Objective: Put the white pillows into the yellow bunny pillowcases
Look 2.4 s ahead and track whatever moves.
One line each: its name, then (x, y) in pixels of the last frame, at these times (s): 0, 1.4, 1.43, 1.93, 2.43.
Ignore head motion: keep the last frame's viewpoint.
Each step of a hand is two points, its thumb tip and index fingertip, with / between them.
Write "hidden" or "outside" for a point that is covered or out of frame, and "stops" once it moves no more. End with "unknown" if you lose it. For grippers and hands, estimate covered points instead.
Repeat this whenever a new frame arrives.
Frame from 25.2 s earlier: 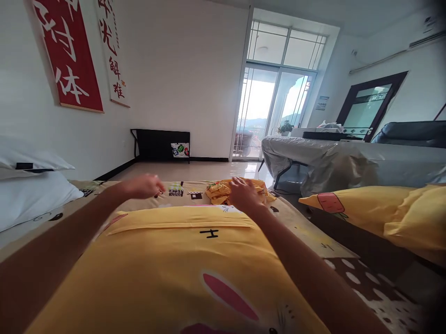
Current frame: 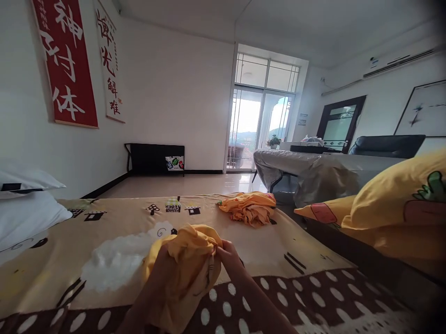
crumpled yellow pillowcase: (187, 267) (190, 269) (190, 268) (192, 272) (201, 264)
right hand: (214, 248)/(213, 251) (217, 256)/(205, 247) (217, 256)/(205, 247) (218, 262)/(213, 262) (251, 233)/(244, 229)

